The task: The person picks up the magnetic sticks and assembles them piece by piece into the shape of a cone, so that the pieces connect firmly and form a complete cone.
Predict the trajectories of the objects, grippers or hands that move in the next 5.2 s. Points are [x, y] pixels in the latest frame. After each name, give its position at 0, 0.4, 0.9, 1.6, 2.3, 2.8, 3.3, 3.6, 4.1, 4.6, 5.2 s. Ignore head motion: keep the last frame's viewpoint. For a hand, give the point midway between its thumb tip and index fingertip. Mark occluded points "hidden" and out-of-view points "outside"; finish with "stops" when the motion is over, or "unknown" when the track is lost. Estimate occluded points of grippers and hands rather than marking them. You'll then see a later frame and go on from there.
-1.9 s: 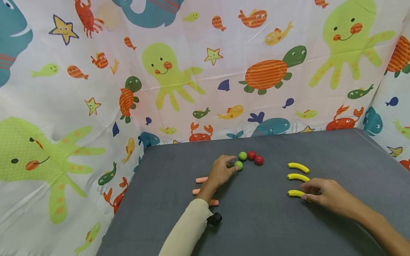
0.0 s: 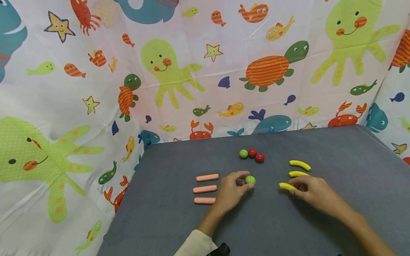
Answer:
green magnetic ball: [250, 181] [254, 187] [261, 191] [262, 193] [265, 192] [267, 190] [271, 191] [271, 192] [269, 197] [265, 201] [265, 201]
curved yellow magnetic stick: [289, 187] [284, 188] [279, 193] [277, 197] [280, 205] [271, 207] [264, 205] [259, 202] [255, 200] [251, 200] [251, 202]
left hand: [253, 178] [257, 185] [264, 189] [264, 191] [262, 193] [266, 199] [260, 200] [254, 195] [258, 193] [262, 198] [262, 200]
right hand: [289, 188] [283, 190] [278, 193] [275, 197] [269, 188] [265, 188] [268, 189] [270, 191] [268, 196] [266, 200] [273, 185]

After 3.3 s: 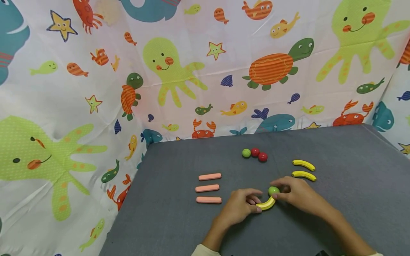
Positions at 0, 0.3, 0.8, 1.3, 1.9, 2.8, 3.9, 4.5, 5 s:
green magnetic ball: [274, 191] [274, 192] [272, 197] [268, 201] stops
curved yellow magnetic stick: [267, 205] [262, 202] [257, 199] [254, 200] [254, 202] stops
curved yellow magnetic stick: [304, 174] [304, 174] [304, 174] [304, 174] [304, 174] [301, 174] [302, 180] [289, 185] [283, 188]
left hand: [263, 200] [257, 195] [261, 193] [265, 199] [265, 200] stops
right hand: [271, 189] [273, 191] [271, 196] [269, 200] [276, 185] [294, 172] [296, 178] [284, 179] [278, 182]

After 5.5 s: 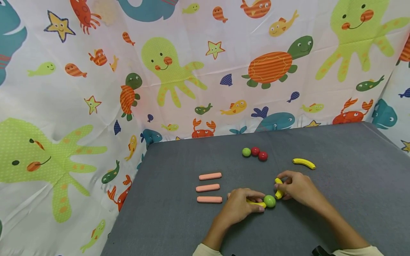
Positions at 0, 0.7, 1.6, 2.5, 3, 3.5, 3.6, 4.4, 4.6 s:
green magnetic ball: [270, 201] [270, 201] [273, 201] [282, 199] [284, 199] stops
curved yellow magnetic stick: [256, 203] [256, 204] [262, 210] [285, 216] [289, 216] stops
curved yellow magnetic stick: [279, 188] [278, 189] [277, 187] [271, 186] stops
left hand: [266, 202] [266, 202] [257, 205] [280, 220] [283, 218] [263, 180] [259, 172] [246, 149] [247, 149]

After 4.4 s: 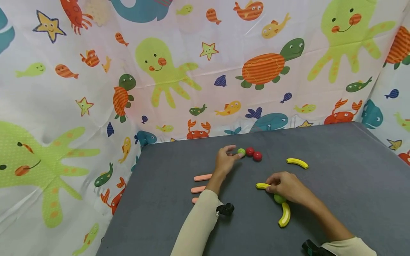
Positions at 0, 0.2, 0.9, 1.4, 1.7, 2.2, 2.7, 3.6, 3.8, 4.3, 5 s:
green magnetic ball: [242, 152] [242, 152] [241, 152] [240, 153] [238, 153] [238, 156] [245, 167] [248, 180] [250, 181] stops
curved yellow magnetic stick: [286, 215] [286, 215] [286, 214] [286, 214] [286, 214] [283, 215] [282, 214] [280, 215] stops
left hand: [240, 149] [242, 150] [243, 150] [242, 150] [240, 151] [241, 154] [248, 165] [252, 178] [253, 180] stops

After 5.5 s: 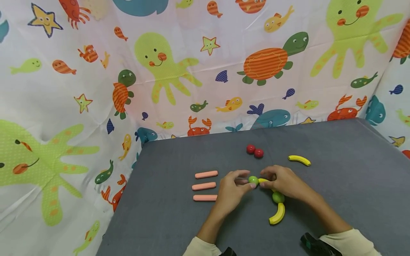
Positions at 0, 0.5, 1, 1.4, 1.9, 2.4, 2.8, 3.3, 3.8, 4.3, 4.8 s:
green magnetic ball: [278, 197] [278, 197] [278, 200] [279, 205] [269, 208] [261, 210] [252, 206] [243, 194] [243, 193] hidden hidden
green magnetic ball: [253, 181] [252, 181] [256, 180] [269, 179] [279, 184] [281, 192] [279, 199] [272, 197] stops
curved yellow magnetic stick: [279, 215] [279, 214] [275, 216] [267, 215] [254, 207] [248, 200] [244, 194] [244, 183] [245, 180] [246, 175] [243, 180]
curved yellow magnetic stick: [266, 182] [270, 186] [274, 190] [281, 191] [282, 200] [277, 209] [268, 211] [258, 204] [256, 204] [259, 205] [264, 206]
left hand: [255, 178] [273, 207] [270, 214] [258, 210] [250, 196] [248, 187] [248, 185] [248, 175] [249, 173] [264, 183] [272, 193]
right hand: [260, 179] [250, 179] [253, 179] [265, 177] [275, 182] [278, 190] [278, 197] [271, 197] [271, 195] [275, 176] [285, 161]

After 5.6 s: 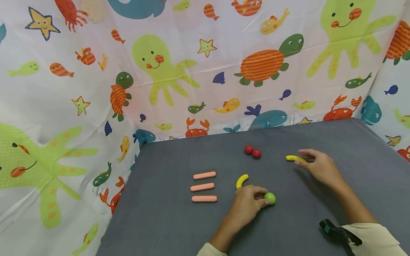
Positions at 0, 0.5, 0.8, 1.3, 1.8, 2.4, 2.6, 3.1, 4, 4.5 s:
green magnetic ball: hidden hidden hidden hidden hidden hidden hidden hidden [239, 193] [247, 200]
curved yellow magnetic stick: hidden hidden hidden hidden hidden hidden hidden hidden [253, 203] [263, 205]
curved yellow magnetic stick: [295, 159] [294, 161] [291, 166] [291, 167] [291, 167] [279, 173] [275, 178] [273, 181] stops
left hand: [270, 196] [271, 196] [271, 196] [271, 196] [270, 195] [270, 194] [269, 194] [269, 195] [241, 178] [244, 183]
right hand: [296, 156] [296, 161] [295, 163] [290, 166] [289, 167] [277, 170] [273, 174] [270, 178] [269, 181] [272, 182]

